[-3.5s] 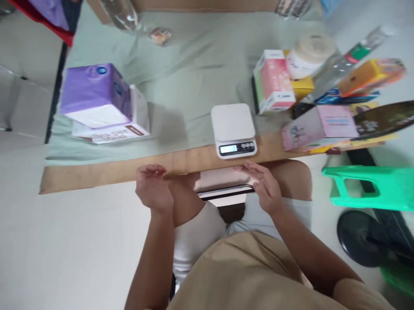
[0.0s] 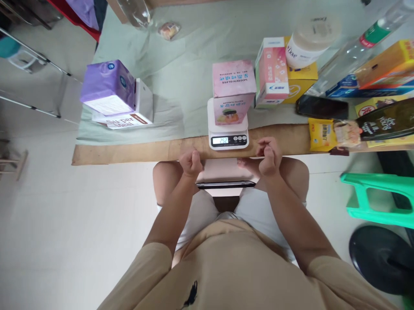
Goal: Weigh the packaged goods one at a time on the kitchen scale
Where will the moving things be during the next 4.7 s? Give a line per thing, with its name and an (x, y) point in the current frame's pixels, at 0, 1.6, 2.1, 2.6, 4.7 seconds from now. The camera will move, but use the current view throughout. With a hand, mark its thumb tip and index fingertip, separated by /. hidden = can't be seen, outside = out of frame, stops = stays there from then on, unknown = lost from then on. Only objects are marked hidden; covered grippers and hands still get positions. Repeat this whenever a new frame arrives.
pink carton with blue lettering: (233, 91) (171, 90) (161, 92) (151, 93) (151, 93)
yellow soap packet: (322, 134) (322, 134) (322, 134) (322, 134) (291, 131)
left hand: (197, 149)/(191, 164) (137, 103)/(146, 91) unknown
right hand: (263, 146)/(257, 146) (166, 119)/(176, 87) unknown

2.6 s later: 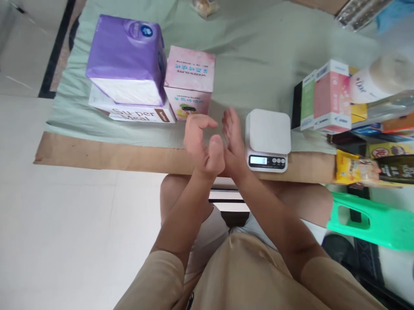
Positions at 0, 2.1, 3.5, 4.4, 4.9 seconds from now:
yellow soap packet: (348, 167) (335, 162) (276, 129) (278, 126) (268, 129)
left hand: (216, 133)/(219, 130) (364, 191)/(342, 167) (238, 135)/(229, 147) (299, 145)/(288, 123) (268, 145)/(277, 129)
right hand: (215, 137)/(226, 109) (337, 185)/(346, 166) (326, 156)/(309, 155) (315, 153)/(301, 155) (309, 156)/(300, 156)

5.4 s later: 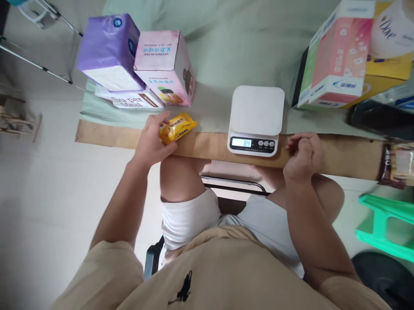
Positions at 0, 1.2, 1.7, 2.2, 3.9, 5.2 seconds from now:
yellow soap packet: (177, 127) (177, 114) stops
clear-wrapped pastry snack: (404, 162) (404, 162) outside outside (260, 110) (247, 108)
left hand: (178, 145)/(168, 114) (280, 174)/(284, 165) outside unknown
right hand: (300, 140)/(290, 141) (370, 154)/(347, 153) (407, 168)/outside (408, 176)/(404, 172) unknown

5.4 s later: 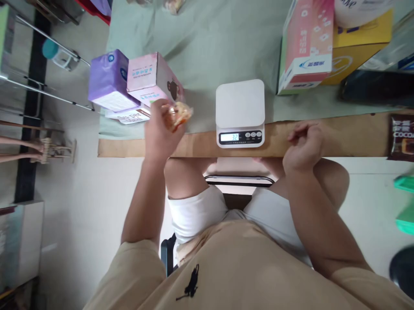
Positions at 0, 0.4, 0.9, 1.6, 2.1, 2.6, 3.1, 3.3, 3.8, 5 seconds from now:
clear-wrapped pastry snack: (179, 114) (160, 117) stops
brown cocoa biscuit packet: (402, 138) (402, 138) (402, 138) (402, 138) (391, 126) (307, 120) (239, 103) (238, 103) (238, 103) (242, 99)
left hand: (187, 125)/(175, 103) (166, 128)/(162, 112) (162, 129)/(160, 114) (376, 161)/(384, 155) unknown
right hand: (310, 126)/(298, 133) (309, 126)/(296, 134) (311, 126)/(298, 135) outside (409, 146)/(397, 134) unknown

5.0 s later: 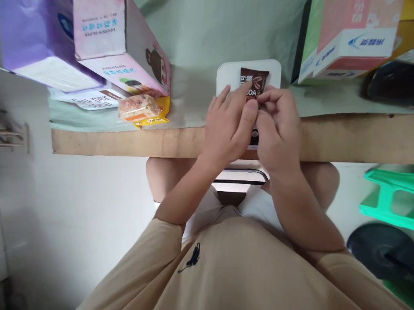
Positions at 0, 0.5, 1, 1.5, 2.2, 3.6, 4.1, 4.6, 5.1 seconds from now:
brown cocoa biscuit packet: (254, 90) (200, 123) (147, 143) (160, 139) (154, 136) stops
dark green pump bottle: outside outside outside outside outside hidden outside (278, 25) (282, 20)
left hand: (254, 102)/(261, 89) (193, 167)/(211, 140) unknown
right hand: (254, 110)/(253, 104) (210, 153)/(204, 142) (143, 149)/(144, 154) (154, 155)/(159, 156) (314, 189)/(298, 179) unknown

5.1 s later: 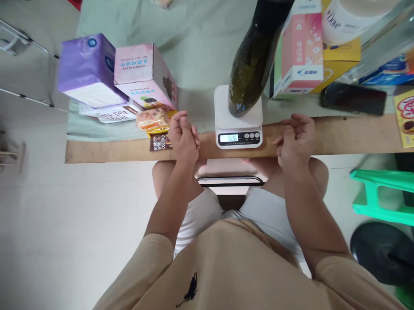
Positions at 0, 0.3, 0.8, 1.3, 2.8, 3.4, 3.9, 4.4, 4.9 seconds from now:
dark green pump bottle: (254, 57) (254, 57) (254, 57) (254, 57) (209, 48) (177, 64) (168, 60) stops
left hand: (183, 109)/(186, 114) (164, 108)/(189, 138) (158, 109)/(188, 102) (162, 111)/(194, 103) unknown
right hand: (286, 122)/(289, 118) (291, 116)/(281, 124) (284, 128)/(282, 126) (268, 130)/(270, 134) (217, 89)/(214, 53) (183, 87)/(181, 64) (182, 86)/(190, 62) unknown

